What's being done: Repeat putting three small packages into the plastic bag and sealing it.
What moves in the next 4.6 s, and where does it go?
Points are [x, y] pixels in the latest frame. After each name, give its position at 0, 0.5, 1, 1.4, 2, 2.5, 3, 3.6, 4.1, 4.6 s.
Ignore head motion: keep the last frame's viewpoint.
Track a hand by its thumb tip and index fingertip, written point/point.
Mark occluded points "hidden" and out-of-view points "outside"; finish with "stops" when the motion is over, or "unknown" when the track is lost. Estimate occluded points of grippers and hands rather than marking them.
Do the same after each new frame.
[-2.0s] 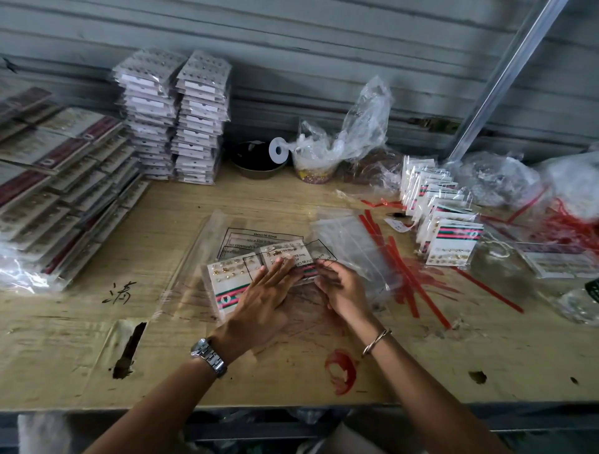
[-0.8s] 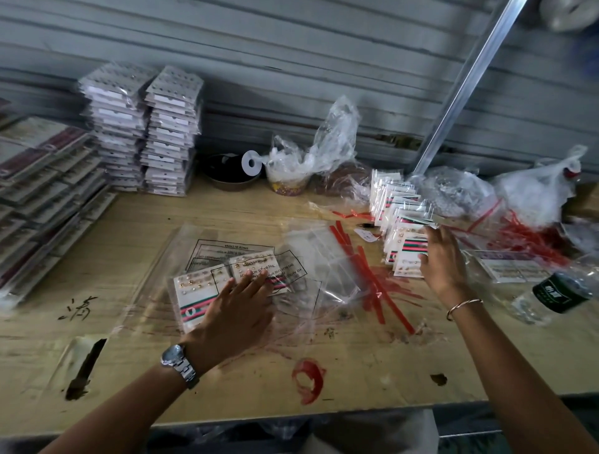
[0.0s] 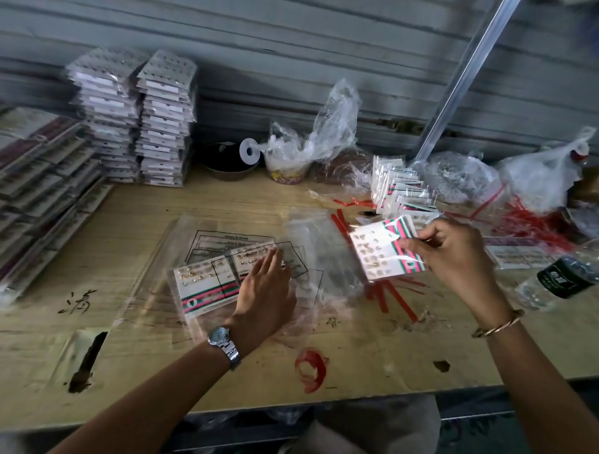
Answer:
clear plastic bag with warning print: [241, 290] [245, 290] [246, 291] [254, 289] [262, 286] [261, 286] [256, 286] [253, 279] [246, 286] [242, 287]
striped earring card package: [206, 285] [206, 285] [206, 285] [206, 285] [210, 290] [210, 294] [204, 298] [201, 295] [170, 287] [184, 298]
striped earring card package: [257, 262] [260, 263] [260, 265] [260, 266] [260, 267] [259, 267] [253, 268] [251, 265] [243, 271] [239, 273]
striped earring card package: [388, 248] [333, 328] [336, 281] [324, 267] [315, 256] [311, 250] [302, 250] [296, 240] [287, 255] [286, 255]
left hand: [295, 285]/[290, 257] [294, 267]/[299, 258] [297, 274]/[306, 255] [301, 276]/[309, 253] [301, 280]/[311, 260] [303, 283]/[311, 262] [314, 280]/[323, 250] [307, 272]/[321, 259] [226, 277]/[224, 270] [170, 340]/[145, 310]
right hand: [399, 242]/[415, 244] [350, 311]/[353, 314] [350, 288]/[350, 299] [332, 275]/[329, 288] [322, 277]/[322, 277] [326, 267]/[316, 273] [320, 277]/[310, 282] [307, 277]/[297, 266] [350, 256]/[349, 270] [317, 261]/[328, 275]

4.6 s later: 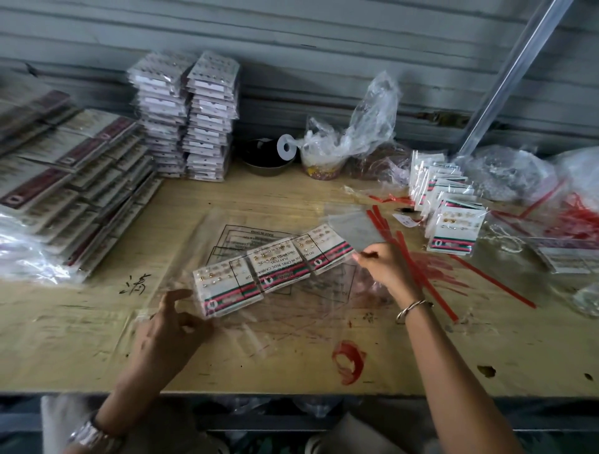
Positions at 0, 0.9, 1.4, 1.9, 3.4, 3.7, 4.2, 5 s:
striped earring card package: [227, 286] [234, 258] stops
striped earring card package: [278, 264] [287, 256] [282, 254] [281, 256] [280, 257] [282, 256] stops
striped earring card package: [324, 248] [336, 255] [331, 256] [328, 256] [327, 256] [330, 255] [332, 256] [335, 256]
thin clear adhesive liner strip: hidden hidden hidden hidden [208, 303] [222, 305] [353, 297] [392, 305]
left hand: [215, 323]/[193, 295] [198, 287]/[196, 275] [199, 302]/[196, 318] [200, 297]/[206, 315] [201, 294]/[209, 312] [199, 298]/[206, 315] [196, 306]/[197, 322] [192, 310]/[196, 322]
right hand: [353, 256]/[364, 271] [362, 275]/[377, 290] [234, 289]/[232, 284] [198, 315]/[203, 303] [209, 310]/[213, 309] [231, 298]/[237, 296] [391, 298]/[395, 293] [442, 290]/[440, 277]

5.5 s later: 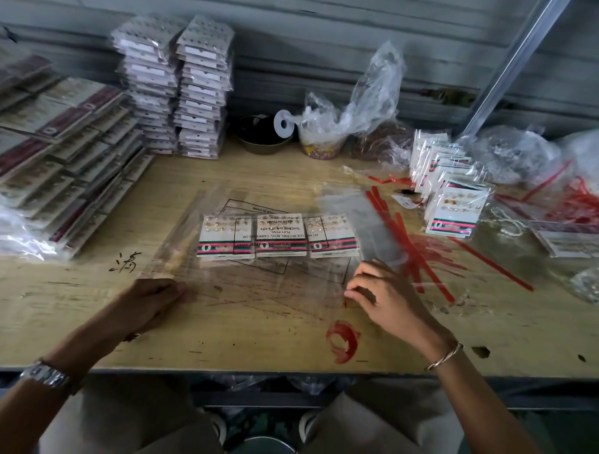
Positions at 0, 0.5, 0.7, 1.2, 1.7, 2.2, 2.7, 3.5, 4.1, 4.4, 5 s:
clear plastic bag with warning print: [277, 253] [276, 252] [276, 253] [276, 253] [276, 252] [276, 253] [275, 219] [272, 225] [275, 187] [275, 225] [276, 233]
striped earring card package: [226, 237] [226, 236] [226, 236] [226, 237] [226, 237] [226, 237] [222, 210] [215, 234] [220, 188] [222, 223] [224, 232]
striped earring card package: [281, 235] [280, 235] [280, 234] [280, 235] [281, 235] [279, 234] [279, 210] [275, 234] [276, 187] [277, 225] [278, 233]
striped earring card package: [331, 236] [331, 236] [331, 236] [331, 236] [331, 235] [330, 235] [337, 208] [331, 234] [331, 190] [331, 227] [333, 242]
thin clear adhesive liner strip: [348, 295] [395, 286] [406, 287] [455, 291] [421, 294] stops
left hand: [182, 288]/[184, 304] [181, 287]/[185, 305] [181, 287]/[187, 303] [183, 286]/[189, 295] [172, 275]/[172, 280] [190, 281]/[197, 262] [174, 204]/[170, 206] [180, 199]/[185, 199] [185, 176]/[189, 174] [186, 215]/[192, 216] [182, 213]/[188, 221]
right hand: [345, 294]/[351, 294] [422, 288]/[421, 287] [438, 290]/[435, 290] [479, 283]/[473, 270] [465, 264]/[471, 249] [365, 272]/[353, 253] [377, 200]/[374, 198] [357, 212]/[355, 200] [359, 183]/[358, 178] [362, 220]/[354, 221] [367, 221]/[358, 229]

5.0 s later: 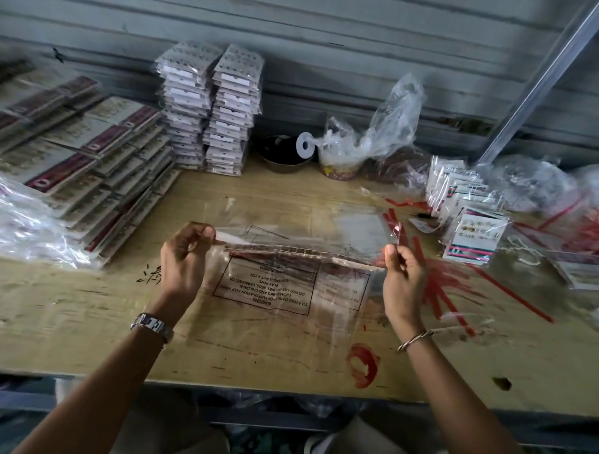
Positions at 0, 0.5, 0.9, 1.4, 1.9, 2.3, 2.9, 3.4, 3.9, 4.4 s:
clear plastic bag with warning print: [299, 253] [297, 257] [295, 261] [293, 263] stops
striped earring card package: [250, 250] [247, 257] [245, 261] [241, 264] [240, 261] [241, 261] [243, 262] [242, 263] [236, 263] [235, 258]
striped earring card package: [301, 253] [299, 260] [297, 264] [294, 265] [294, 263] [294, 262] [294, 264] [294, 264] [290, 258] [293, 264]
striped earring card package: [356, 264] [351, 268] [350, 269] [347, 273] [344, 268] [344, 268] [344, 267] [345, 269] [350, 270] [341, 268]
left hand: [212, 229]/[216, 238] [213, 233]/[218, 245] [206, 227]/[213, 241] [200, 235]/[206, 251] [204, 251]/[206, 266] [204, 252]/[204, 268] [206, 252]/[201, 276] [207, 254]/[195, 280] [288, 278]/[290, 250] [272, 286]/[273, 247]
right hand: [389, 246]/[380, 252] [386, 248]/[375, 254] [384, 247]/[375, 258] [384, 251]/[375, 266] [375, 260]/[372, 280] [372, 262]/[369, 282] [368, 264]/[365, 283] [373, 269]/[383, 275] [291, 273]/[287, 247] [314, 290]/[319, 251]

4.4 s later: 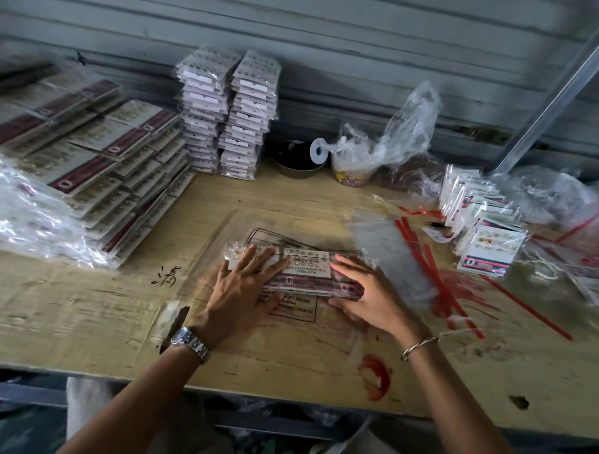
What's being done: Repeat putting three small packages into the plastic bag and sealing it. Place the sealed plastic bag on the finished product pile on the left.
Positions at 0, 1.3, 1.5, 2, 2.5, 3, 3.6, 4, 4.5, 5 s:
clear plastic bag with warning print: [305, 271] [266, 237] [236, 235] [194, 215] stops
striped earring card package: [249, 263] [203, 261] [181, 262] [167, 252] [168, 251] [164, 249] stops
striped earring card package: [306, 271] [266, 237] [236, 235] [195, 215] stops
striped earring card package: [354, 276] [322, 211] [282, 207] [216, 184] [205, 185] [209, 188] stops
clear plastic bag with warning print: hidden [268, 308] [268, 308] [268, 308] [268, 308] [268, 308] [284, 303] [310, 287] [311, 276] [312, 268]
left hand: [284, 293]/[287, 253] [172, 255]/[169, 266] [150, 263]/[151, 272] [131, 265]/[138, 281] [140, 263]/[142, 278] [198, 247]/[199, 264] [294, 312]/[298, 278] [327, 297]/[325, 265] [301, 324]/[307, 280] [307, 331]/[314, 276]
right hand: [327, 298]/[332, 258] [354, 207]/[332, 203] [279, 229]/[281, 211] [227, 194]/[243, 180] [226, 195]/[219, 191] [246, 207]/[245, 195] [298, 320]/[304, 275] [330, 303]/[329, 263] [341, 280]/[328, 265] [350, 264]/[336, 256]

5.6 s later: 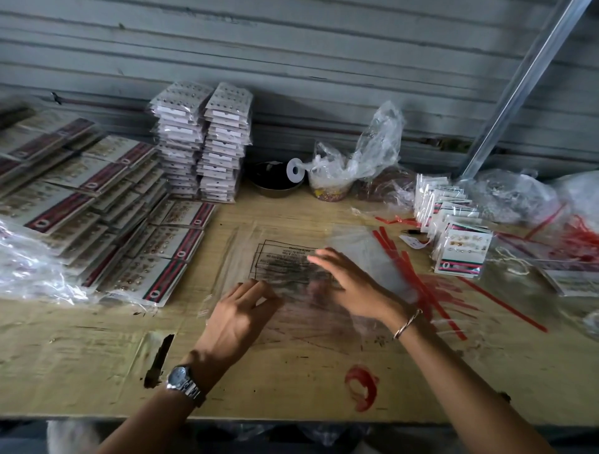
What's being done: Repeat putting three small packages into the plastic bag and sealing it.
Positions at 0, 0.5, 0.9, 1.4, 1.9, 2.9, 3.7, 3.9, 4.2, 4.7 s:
clear plastic bag with warning print: [292, 288] [295, 295] [293, 293] [295, 291] [300, 294] [307, 289] [307, 288] [307, 289] [308, 287] [303, 285]
striped earring card package: [463, 250] [463, 250] [463, 250] [463, 250] [463, 250] [463, 250] [460, 259] [464, 261] [444, 262] [376, 322]
left hand: [277, 303]/[279, 299] [290, 301]/[294, 297] [289, 329]/[306, 315] [309, 323]/[321, 305] [290, 271]/[288, 282] [298, 274]/[306, 265] [302, 282]/[307, 275] [300, 282]/[307, 277] [303, 278]/[306, 280] [301, 272]/[303, 277]
right hand: [311, 286]/[307, 257] [311, 301]/[301, 277] [323, 269]/[312, 245] [331, 264]/[318, 241] [300, 306]/[297, 303] [420, 250]/[415, 242] [468, 260]/[471, 246] [472, 260]/[472, 256] [460, 244]/[464, 246] [390, 282]/[396, 288]

